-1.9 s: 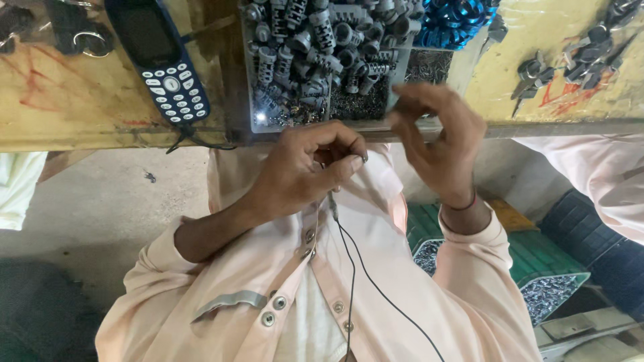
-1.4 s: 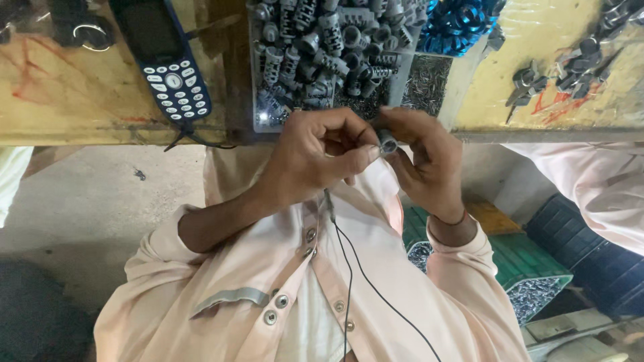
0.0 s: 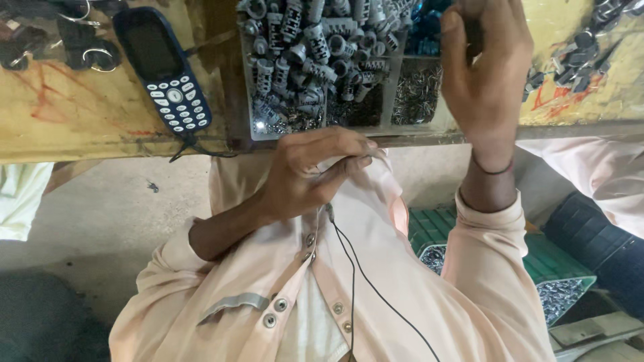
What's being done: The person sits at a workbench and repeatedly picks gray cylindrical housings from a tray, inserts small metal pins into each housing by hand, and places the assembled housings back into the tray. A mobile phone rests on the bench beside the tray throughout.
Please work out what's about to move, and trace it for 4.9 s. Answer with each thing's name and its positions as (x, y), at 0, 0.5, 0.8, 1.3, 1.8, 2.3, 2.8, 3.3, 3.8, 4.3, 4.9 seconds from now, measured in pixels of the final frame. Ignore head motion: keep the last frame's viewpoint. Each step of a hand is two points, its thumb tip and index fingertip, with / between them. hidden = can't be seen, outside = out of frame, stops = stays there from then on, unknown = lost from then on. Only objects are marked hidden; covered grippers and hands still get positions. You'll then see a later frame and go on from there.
gray cylindrical lock housing: (366, 154) (377, 154) (373, 154) (366, 153) (366, 159) (423, 109) (481, 57) (484, 50) stops
shiny blue cap: hidden (384, 156) (370, 163) (379, 157) (377, 161) (384, 177) (485, 63) stops
bunch of black-headed keys: (484, 40) (484, 40) (484, 40) (497, 54) (450, 153) (392, 168) (495, 76) (490, 81) stops
left hand: (362, 161)/(366, 155) (359, 166)/(361, 159) (367, 169)/(380, 150) (374, 163)/(377, 140) (371, 167)/(380, 143) (373, 181)/(379, 162) (278, 138)/(283, 119) (281, 132)/(281, 131) (319, 143)/(315, 132) (365, 137)/(373, 118) (366, 154)/(376, 131)
right hand: (448, 27)/(453, 33) (397, 157)/(387, 148) (375, 161)/(382, 124) (484, 58)/(503, 48) (430, 153)/(434, 147) (397, 166)/(398, 136) (439, 90)/(441, 72) (376, 119)/(378, 110) (381, 120)/(384, 116) (387, 130)/(379, 130) (383, 146)/(383, 142)

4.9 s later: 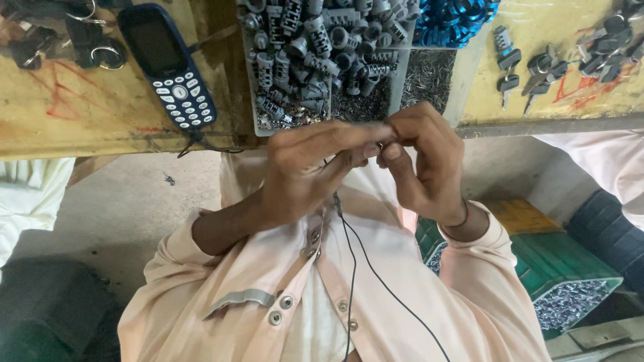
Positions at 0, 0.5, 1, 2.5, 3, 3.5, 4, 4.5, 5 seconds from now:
gray cylindrical lock housing: hidden hidden hidden (406, 19) (384, 149) (381, 150) (377, 151) stops
left hand: (372, 149)/(383, 127) (361, 152)/(364, 141) (363, 152)/(365, 140) (359, 168)/(363, 162) (367, 158)/(358, 154) (367, 158)/(355, 159) (365, 158)/(352, 158) (367, 152)/(352, 150) (364, 150)/(347, 149)
right hand: (390, 142)/(391, 137) (397, 121)/(404, 113) (435, 100)/(440, 97) (399, 24)/(409, 8) (374, 146)/(381, 128) (391, 143)/(377, 132) (382, 140)/(372, 128) (386, 141)/(381, 126) (384, 139)/(380, 136)

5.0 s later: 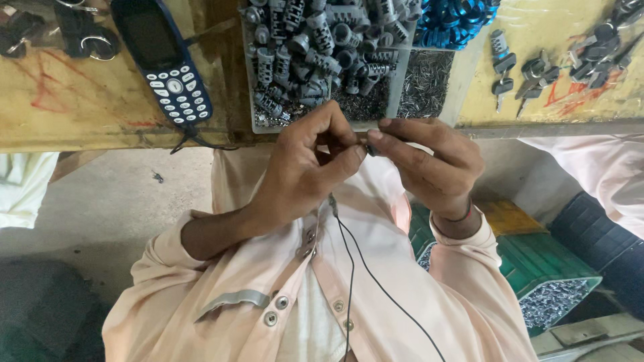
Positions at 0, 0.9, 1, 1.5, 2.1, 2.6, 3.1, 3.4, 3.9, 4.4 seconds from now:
gray cylindrical lock housing: (499, 42) (499, 42) (499, 42) (499, 42) (499, 42) (499, 42) (499, 42) (443, 71) (359, 115) hidden
gray cylindrical lock housing: (372, 149) (371, 150) (371, 147) (369, 147) (369, 146) (369, 145) (378, 158) (389, 152) (380, 153) hidden
shiny blue cap: (502, 53) (502, 53) (502, 53) (502, 53) (502, 53) (502, 53) (502, 53) (449, 79) (369, 117) hidden
shiny blue cap: hidden hidden hidden hidden outside (374, 145) (390, 158) (399, 153) (391, 156) hidden
bunch of black-headed keys: (504, 75) (504, 75) (504, 75) (504, 75) (504, 75) (504, 75) (504, 76) (524, 127) (403, 139) hidden
left hand: (362, 150)/(344, 148) (373, 161)/(374, 153) (372, 158)/(372, 151) (372, 159)/(369, 154) (362, 160)/(375, 150) (368, 164)/(374, 145) (387, 166)/(394, 142) (389, 159)/(401, 139) (385, 171)/(383, 149) (295, 128)/(290, 113)
right hand: (380, 139)/(378, 136) outside (458, 1)/outside (461, 2)/outside (475, 19)/(482, 5) (387, 151)/(398, 129) (495, 102)/(522, 90) (493, 126)/(524, 112) (373, 178)/(394, 119) (502, 12)/(518, 4)

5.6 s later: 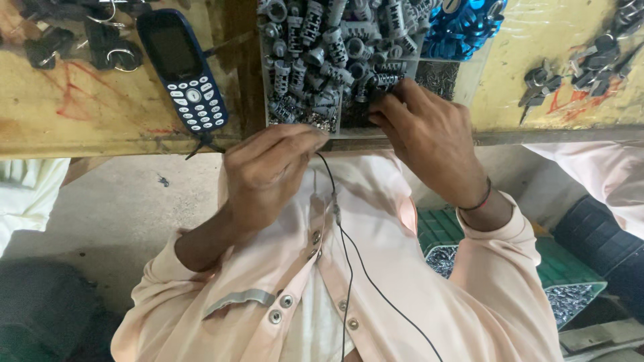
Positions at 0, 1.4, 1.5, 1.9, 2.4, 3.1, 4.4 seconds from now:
left hand: (310, 145)/(320, 133) (370, 136)/(380, 119) (370, 138)/(377, 123) (369, 146)/(372, 123) (365, 157)/(367, 146) (377, 148)/(381, 139) (363, 174)/(363, 163)
right hand: (375, 118)/(381, 110) (393, 125)/(384, 128) (389, 126)/(383, 127) (382, 141)/(387, 133) (436, 110)/(444, 106) (389, 149)/(399, 141) (375, 167)/(379, 159)

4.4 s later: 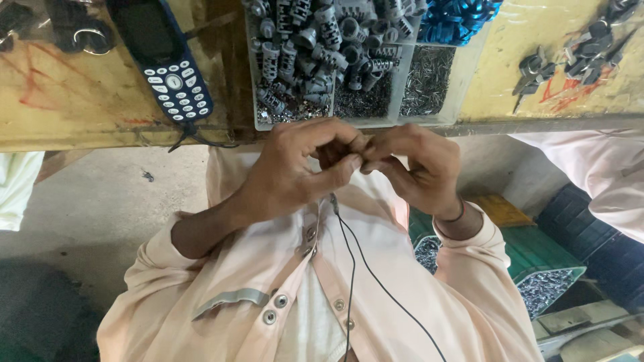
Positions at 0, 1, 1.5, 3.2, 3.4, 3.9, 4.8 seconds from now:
gray cylindrical lock housing: (373, 75) (373, 75) (391, 140) (372, 147) (377, 153) (378, 133) (383, 152)
shiny blue cap: hidden hidden hidden hidden hidden (443, 83) (391, 155)
left hand: (357, 164)/(357, 153) (357, 163)/(358, 156) (371, 164)/(370, 157) (371, 157)/(378, 143) (375, 162)/(385, 149) (351, 156)/(379, 138) (386, 158)/(396, 140)
right hand: (369, 157)/(373, 149) (387, 93)/(392, 86) (385, 153)/(402, 119) (421, 82)/(421, 66) outside (460, 80)/(465, 71) (534, 67)/(553, 58)

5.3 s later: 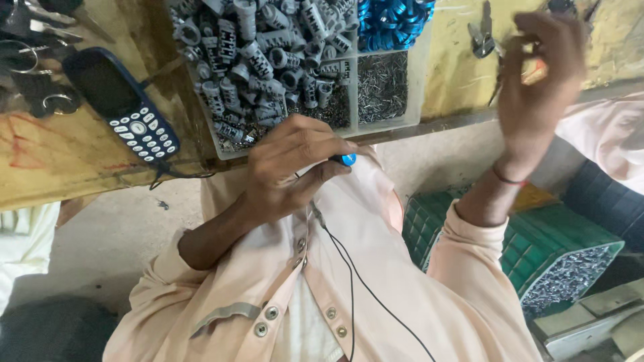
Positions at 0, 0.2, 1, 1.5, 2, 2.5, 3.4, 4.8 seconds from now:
gray cylindrical lock housing: (338, 158) (333, 160) (340, 160) (400, 92) (458, 27) stops
bunch of black-headed keys: (483, 41) (477, 36) (416, 151) (432, 102) (448, 51) (439, 57) stops
left hand: (348, 168)/(350, 147) (343, 169)/(344, 148) (349, 166)/(350, 141) (338, 174)/(346, 161) (286, 144)/(276, 135) (258, 142)/(255, 138) (255, 156)/(260, 135) (261, 147)/(266, 142)
right hand: (529, 42)/(526, 36) (473, 42)/(479, 29) (416, 140)/(409, 130) (366, 166)/(337, 128) (440, 92)/(449, 44) (352, 124)/(342, 106) (353, 115)/(350, 110) (349, 120)/(350, 112)

